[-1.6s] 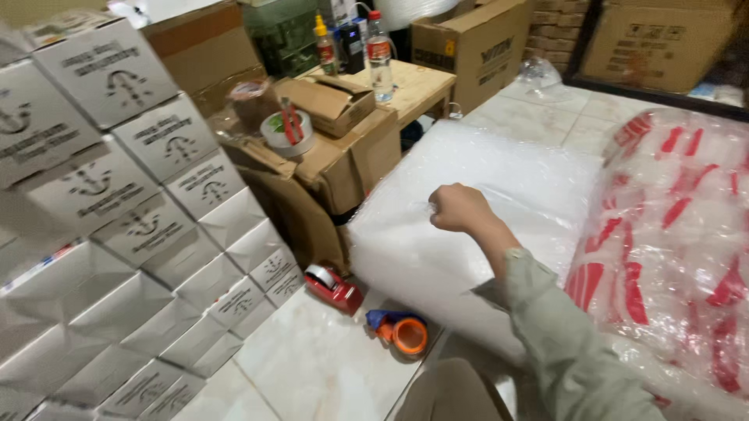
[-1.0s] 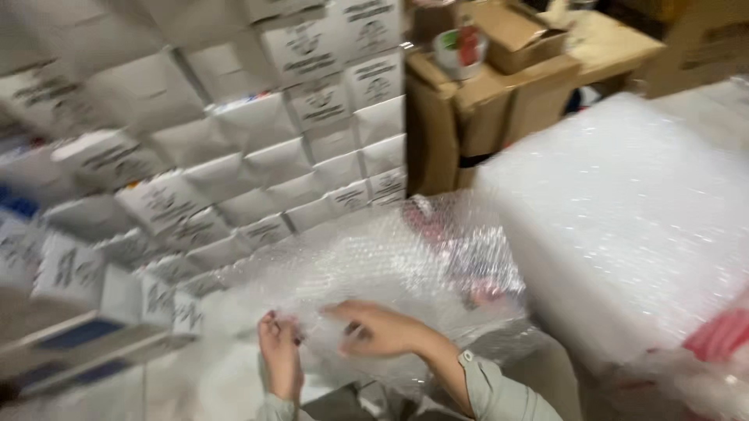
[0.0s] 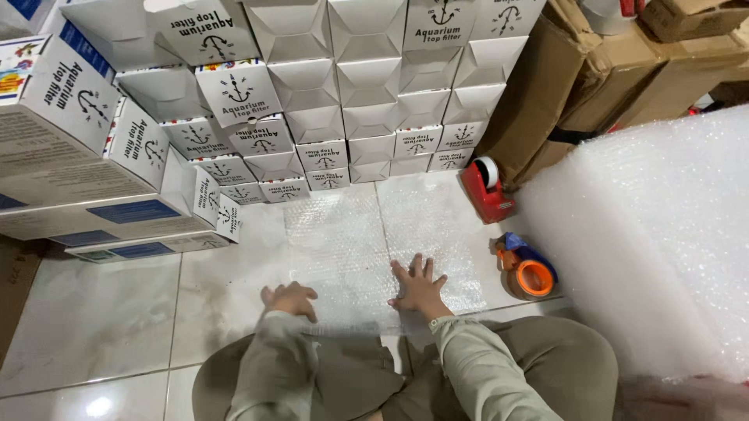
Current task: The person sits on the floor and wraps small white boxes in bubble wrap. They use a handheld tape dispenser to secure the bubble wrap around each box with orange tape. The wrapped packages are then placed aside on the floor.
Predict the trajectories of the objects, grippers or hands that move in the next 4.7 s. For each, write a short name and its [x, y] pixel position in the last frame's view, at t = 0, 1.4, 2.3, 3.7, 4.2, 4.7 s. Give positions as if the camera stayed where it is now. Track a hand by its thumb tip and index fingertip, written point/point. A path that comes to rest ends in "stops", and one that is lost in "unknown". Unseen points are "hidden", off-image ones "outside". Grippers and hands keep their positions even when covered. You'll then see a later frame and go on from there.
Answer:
clear bubble wrap sheet: [380, 257] [382, 274] stops
white and blue aquarium filter box: [42, 119] outside [350, 251] [387, 253] stops
left hand: [318, 314]/[317, 296] [250, 242]/[250, 235] [223, 249]/[250, 224] [319, 260]/[328, 259] stops
right hand: [388, 305]/[393, 263] [8, 113]/[19, 55] [419, 247]/[427, 208] [460, 240]/[446, 246] [455, 239]/[444, 246] [452, 238]/[441, 245]

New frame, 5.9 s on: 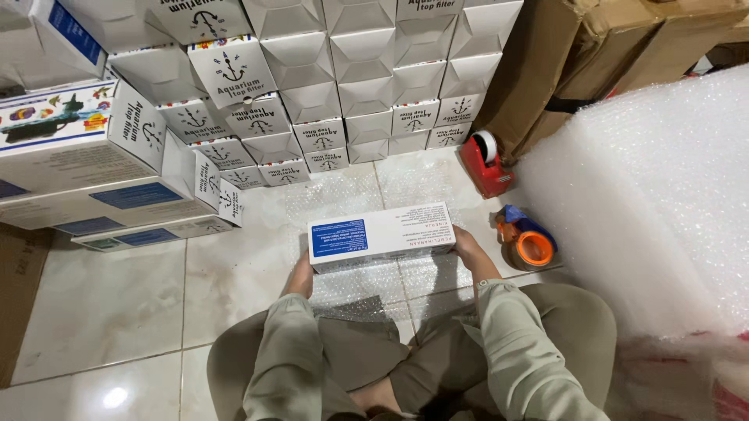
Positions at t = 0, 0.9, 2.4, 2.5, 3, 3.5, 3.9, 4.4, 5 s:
left hand: [314, 242]/[323, 244] [336, 281]/[339, 278] [300, 266]/[301, 261] [308, 244]/[312, 238] [312, 241]/[316, 232] [308, 232]/[316, 228] [306, 235]/[316, 228] [308, 235]/[318, 229] [370, 318]/[374, 290]
right hand: [446, 220]/[440, 228] [412, 258]/[412, 259] [455, 253]/[456, 253] [459, 233]/[456, 228] [449, 219]/[438, 218] [451, 221]/[441, 222] [449, 220]/[439, 221] [448, 216]/[439, 219] [431, 268]/[429, 263]

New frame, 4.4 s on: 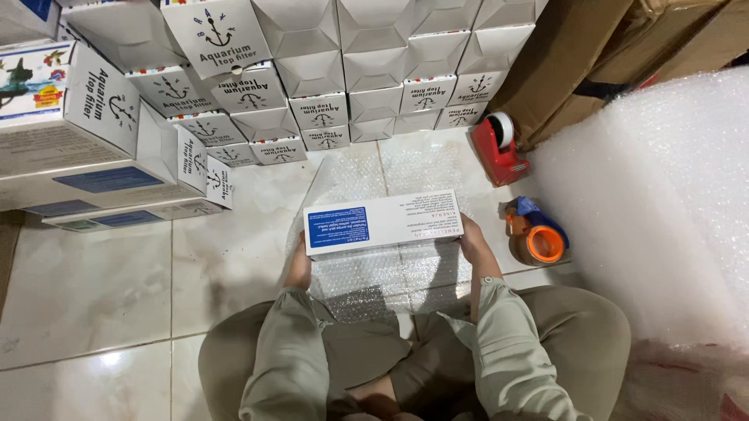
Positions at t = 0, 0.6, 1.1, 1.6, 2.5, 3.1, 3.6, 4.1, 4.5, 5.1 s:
clear bubble wrap sheet: [384, 239] [381, 238] [379, 230] [381, 218] [391, 207] [385, 209] stops
left hand: [306, 231]/[316, 223] [370, 319]/[375, 289] [329, 275]/[333, 270] [371, 237]/[360, 226] [378, 232]/[363, 232] [309, 243]/[305, 244] [315, 239]/[310, 242] [362, 239]/[350, 236] stops
right hand: [457, 210]/[446, 212] [435, 264]/[433, 259] [427, 244]/[425, 242] [428, 230]/[432, 224] [375, 238]/[383, 199] [376, 238]/[382, 198] [376, 239]/[381, 199] [371, 236]/[379, 198] [374, 237]/[384, 220] [387, 236]/[392, 229]

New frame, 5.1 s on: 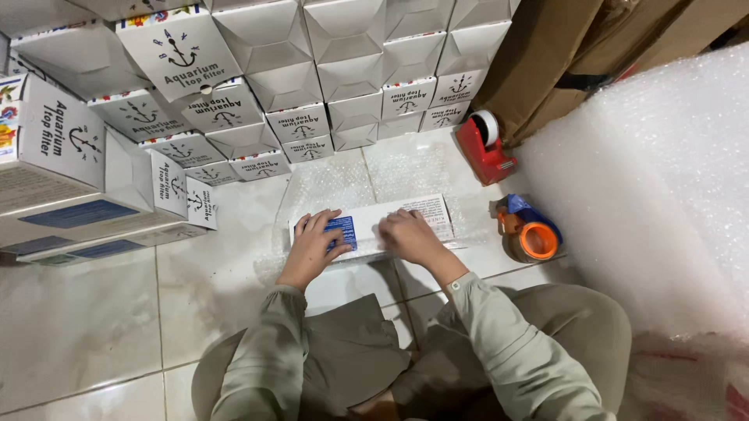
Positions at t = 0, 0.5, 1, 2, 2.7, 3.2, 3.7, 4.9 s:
clear bubble wrap sheet: [372, 220] [373, 219] [376, 241] [374, 256] [373, 261] [375, 259] stops
white and blue aquarium filter box: [372, 230] [372, 230] [374, 256] stops
left hand: [353, 249]/[337, 248] [351, 249]/[337, 242] [329, 229]/[323, 237] [327, 247]/[325, 247] [367, 271]/[356, 239] [380, 269]/[374, 244] [372, 246]/[375, 249] [378, 265]/[379, 250]
right hand: [381, 246]/[385, 238] [363, 243]/[361, 216] [363, 273]/[370, 231] [361, 275]/[366, 226] [364, 270]/[379, 245] [496, 208]/[492, 205] [386, 297]/[376, 277] [478, 173]/[504, 160]

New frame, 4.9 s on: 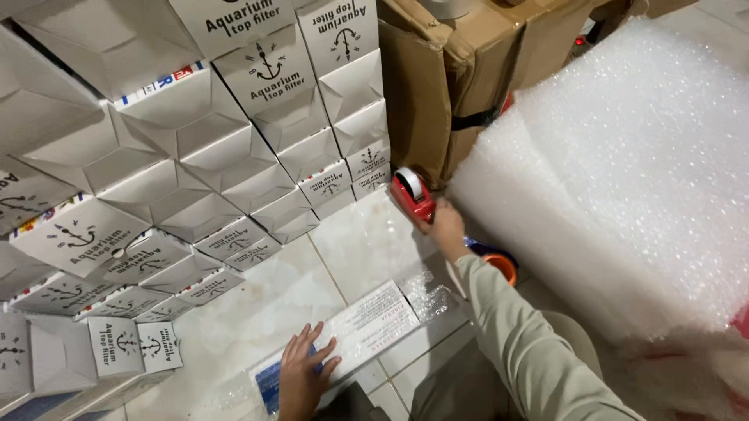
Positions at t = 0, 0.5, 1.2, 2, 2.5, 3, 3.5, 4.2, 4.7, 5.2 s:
clear bubble wrap sheet: [337, 349] [337, 344] [335, 348] [336, 356] [333, 358] [327, 365] [313, 374] [298, 376] [302, 388] [312, 405]
white and blue aquarium filter box: [336, 347] [336, 343] [335, 346] [335, 354] [333, 355] [329, 361] [314, 377] [301, 387] [305, 397] [313, 408]
red desktop tape dispenser: [414, 198] [405, 212] stops
left hand: [339, 359]/[336, 342] [342, 358]/[338, 343] [340, 356]/[335, 342] [336, 364]/[328, 354] [339, 371]/[331, 355] [237, 404]/[239, 389] [349, 409]/[285, 387] [331, 414]/[311, 391] [299, 396]/[260, 389] [300, 411]/[277, 360]
right hand: [418, 225]/[438, 205] [415, 216]/[418, 223] [423, 241]/[423, 238] [334, 348]/[344, 346] [337, 367]/[346, 363] [323, 405]/[275, 362] outside/[346, 313] [345, 392]/[330, 329] [314, 350]/[333, 309] [322, 361]/[300, 346]

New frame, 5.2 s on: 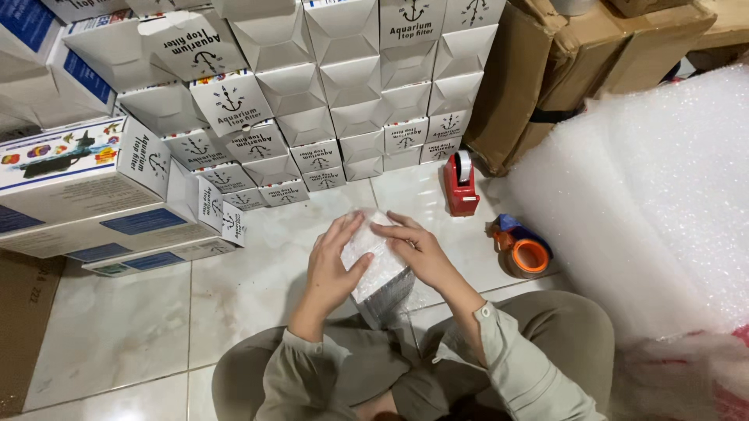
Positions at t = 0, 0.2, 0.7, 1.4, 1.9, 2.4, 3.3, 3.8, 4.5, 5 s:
clear bubble wrap sheet: [374, 263] [379, 266] [375, 261] [377, 269] [379, 272] [375, 277] [392, 309] [386, 249] stops
white and blue aquarium filter box: [374, 265] [379, 267] [375, 261] [377, 269] [379, 272] [375, 277] [392, 309] [386, 267] [386, 259] [386, 258]
left hand: [369, 258]/[365, 216] [372, 257]/[391, 240] [384, 266]/[395, 250] [376, 282]/[394, 282] [383, 284]/[397, 282] [388, 288]/[401, 291] [322, 307]/[317, 292] [376, 319]/[337, 281] [405, 279]/[394, 288] [410, 287]/[400, 260]
right hand: [387, 240]/[373, 225] [391, 245]/[386, 233] [392, 243]/[381, 238] [468, 189]/[468, 195] [445, 220]/[446, 217] [379, 263]/[398, 280] [410, 336]/[404, 248] [437, 286]/[430, 244] [420, 255]/[421, 253] [440, 282]/[446, 248]

